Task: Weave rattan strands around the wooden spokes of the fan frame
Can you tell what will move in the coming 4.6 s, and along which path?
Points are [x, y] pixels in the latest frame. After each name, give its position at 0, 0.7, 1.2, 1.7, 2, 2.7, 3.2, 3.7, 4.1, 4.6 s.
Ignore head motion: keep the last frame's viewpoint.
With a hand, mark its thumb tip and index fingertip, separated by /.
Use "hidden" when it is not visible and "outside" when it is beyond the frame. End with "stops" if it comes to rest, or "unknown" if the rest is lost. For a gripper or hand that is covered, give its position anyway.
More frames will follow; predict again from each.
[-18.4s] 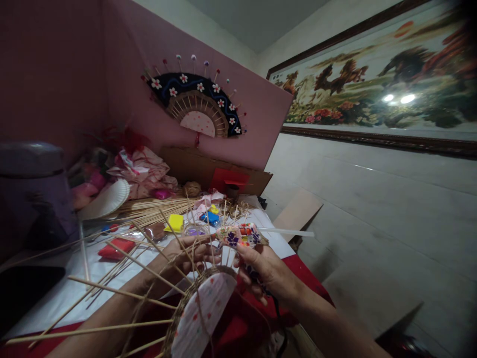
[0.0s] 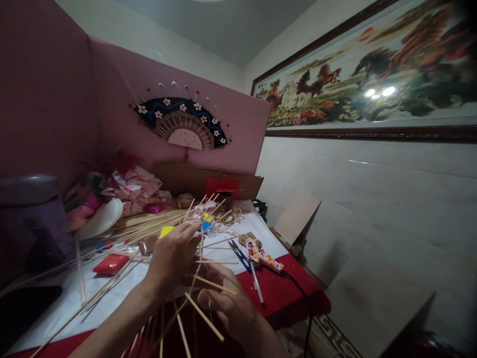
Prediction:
fan frame with wooden spokes and dotted base: [179, 278] [180, 271] [182, 271] [179, 272] [176, 274] [174, 274] stops
tan rattan strand: [194, 320] [210, 294] [220, 288] [221, 263] [221, 262] [220, 264] [214, 260] [214, 259] [214, 258] [217, 265]
left hand: [197, 233]/[203, 224] [188, 227]/[187, 212] [181, 241]/[184, 242] [181, 248]/[182, 248] [178, 250]/[179, 251] [179, 251]/[180, 250] [173, 251]/[172, 247] stops
right hand: [207, 295]/[189, 264] [213, 262]/[210, 253] [225, 253]/[219, 242] [226, 262]/[213, 251] [216, 263]/[217, 257] [222, 261]/[220, 255] [216, 263]/[213, 261] unknown

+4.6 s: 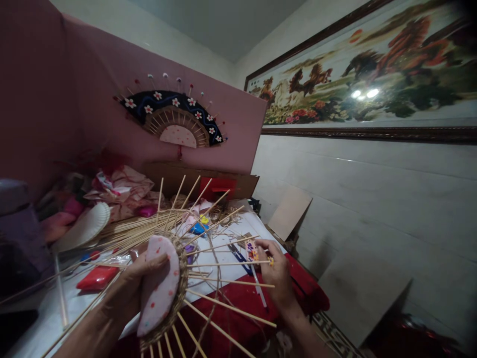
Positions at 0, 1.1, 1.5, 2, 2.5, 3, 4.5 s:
fan frame with wooden spokes and dotted base: [169, 286] [168, 287] [170, 287] [173, 292] [176, 297] stops
floral hot glue gun: [259, 256] [266, 241] [304, 239] [246, 254] [242, 248] [240, 251] [234, 253]
tan rattan strand: [218, 273] [216, 273] [219, 272] [214, 287] stops
left hand: [171, 261]/[169, 256] [171, 261]/[167, 254] [175, 260]/[172, 256] [186, 259]/[177, 258] [198, 259]/[202, 265] [209, 257]/[211, 262] [212, 256]/[210, 262]
right hand: [257, 250]/[252, 244] [269, 247]/[264, 241] [303, 255]/[291, 244] [242, 257]/[247, 277] [239, 248]/[245, 266] [240, 248]/[239, 266] [231, 265]/[240, 271]

